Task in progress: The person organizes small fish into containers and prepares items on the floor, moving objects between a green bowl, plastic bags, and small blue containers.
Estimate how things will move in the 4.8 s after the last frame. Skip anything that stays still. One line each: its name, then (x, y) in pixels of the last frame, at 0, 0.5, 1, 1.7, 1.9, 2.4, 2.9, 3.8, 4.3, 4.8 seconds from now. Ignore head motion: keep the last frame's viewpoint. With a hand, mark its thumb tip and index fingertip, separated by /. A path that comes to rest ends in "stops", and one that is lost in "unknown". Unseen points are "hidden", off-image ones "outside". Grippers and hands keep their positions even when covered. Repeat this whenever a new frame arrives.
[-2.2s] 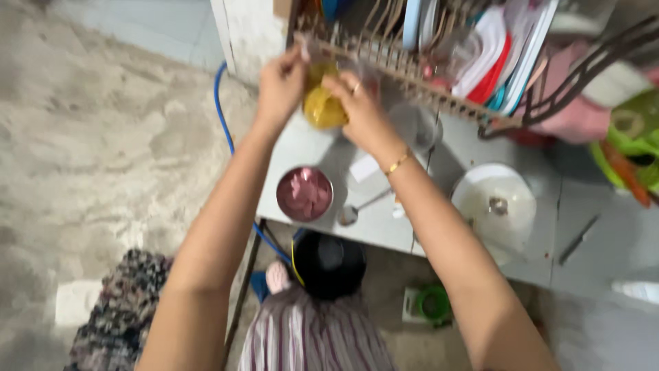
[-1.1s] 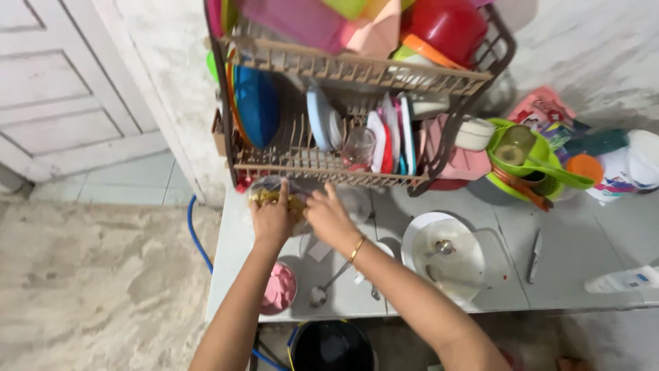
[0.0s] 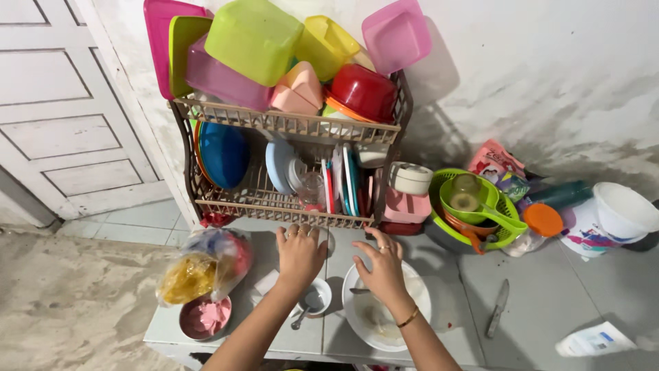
left hand: (324, 243)/(315, 232) (341, 225)/(332, 215) (409, 239)/(408, 225) outside outside outside outside outside outside outside
right hand: (355, 259)/(354, 245) (376, 239)/(375, 227) (429, 260)/(434, 245) outside outside outside outside outside outside outside

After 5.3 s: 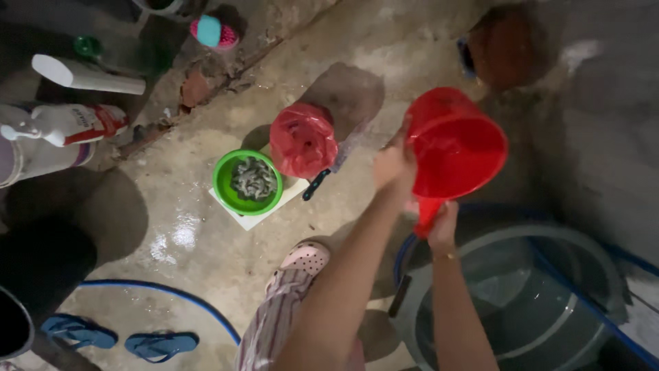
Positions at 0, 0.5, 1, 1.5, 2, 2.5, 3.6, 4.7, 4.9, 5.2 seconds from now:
red water dipper: (454, 144) (495, 214) (404, 239) (209, 281) (484, 352) (493, 306) (172, 362) outside outside outside
left hand: (407, 147)/(408, 117) (376, 168)/(381, 169) (327, 199)/(338, 199) (260, 200)/(261, 200) (263, 240)/(266, 234) (446, 304)/(439, 294) (246, 295)/(253, 287) outside/(380, 358) outside outside
right hand: (455, 193)/(433, 189) (428, 266)/(438, 266) (383, 290)/(390, 280) (286, 312)/(294, 298) (453, 337)/(460, 346) (439, 314)/(438, 314) (280, 300)/(287, 305) outside outside outside

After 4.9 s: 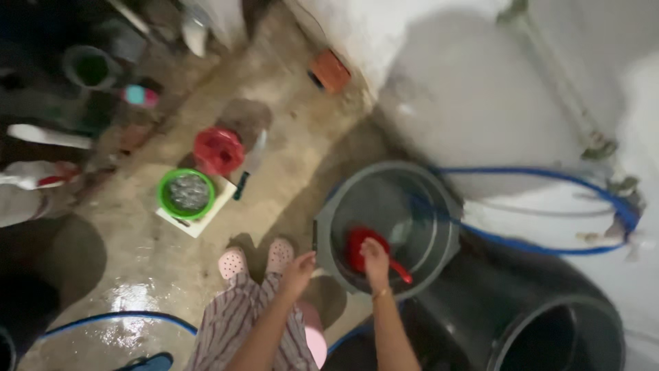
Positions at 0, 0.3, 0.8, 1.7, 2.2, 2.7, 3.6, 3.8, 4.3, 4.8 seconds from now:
left hand: (314, 258)/(314, 251) (238, 245)/(227, 226) outside unknown
right hand: (363, 241)/(364, 235) (247, 251)/(245, 225) outside unknown

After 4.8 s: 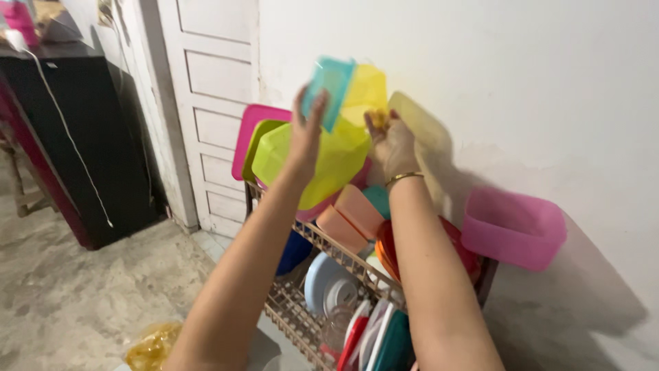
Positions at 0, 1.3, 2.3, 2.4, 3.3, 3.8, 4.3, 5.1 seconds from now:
small blue container: (328, 92) (372, 141) (368, 136) (372, 139) (445, 278) outside outside outside
stack of blue containers: (377, 200) (371, 192) (405, 155) (415, 150) outside outside outside outside
left hand: (316, 97)/(309, 87) (380, 145)/(355, 124) (379, 146)/(355, 121) (381, 146)/(358, 123) (444, 298)/(415, 242) outside outside outside
right hand: (391, 115)/(391, 110) (373, 172)/(387, 155) (394, 158)/(438, 123) (402, 167)/(443, 107) outside outside outside outside

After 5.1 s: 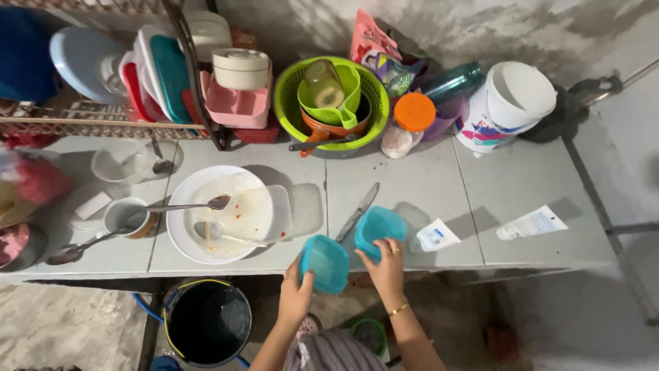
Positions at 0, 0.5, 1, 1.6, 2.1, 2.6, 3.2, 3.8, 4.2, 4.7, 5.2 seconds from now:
green bowl of small fish: (368, 336) (368, 336) (368, 336) (368, 336) (368, 336) (368, 336) (355, 332) (368, 361) outside outside outside
small blue container: (323, 264) (377, 350) outside outside outside (316, 345) stops
left hand: (311, 271)/(302, 254) (353, 362)/(354, 332) outside outside outside (309, 349)/(304, 339) (345, 337)/(335, 322) (351, 366)/(349, 356) outside outside outside
right hand: (358, 250)/(373, 240) outside/(415, 343) outside outside outside (346, 340)/(344, 318) (357, 336)/(353, 320) outside/(366, 354) outside outside outside

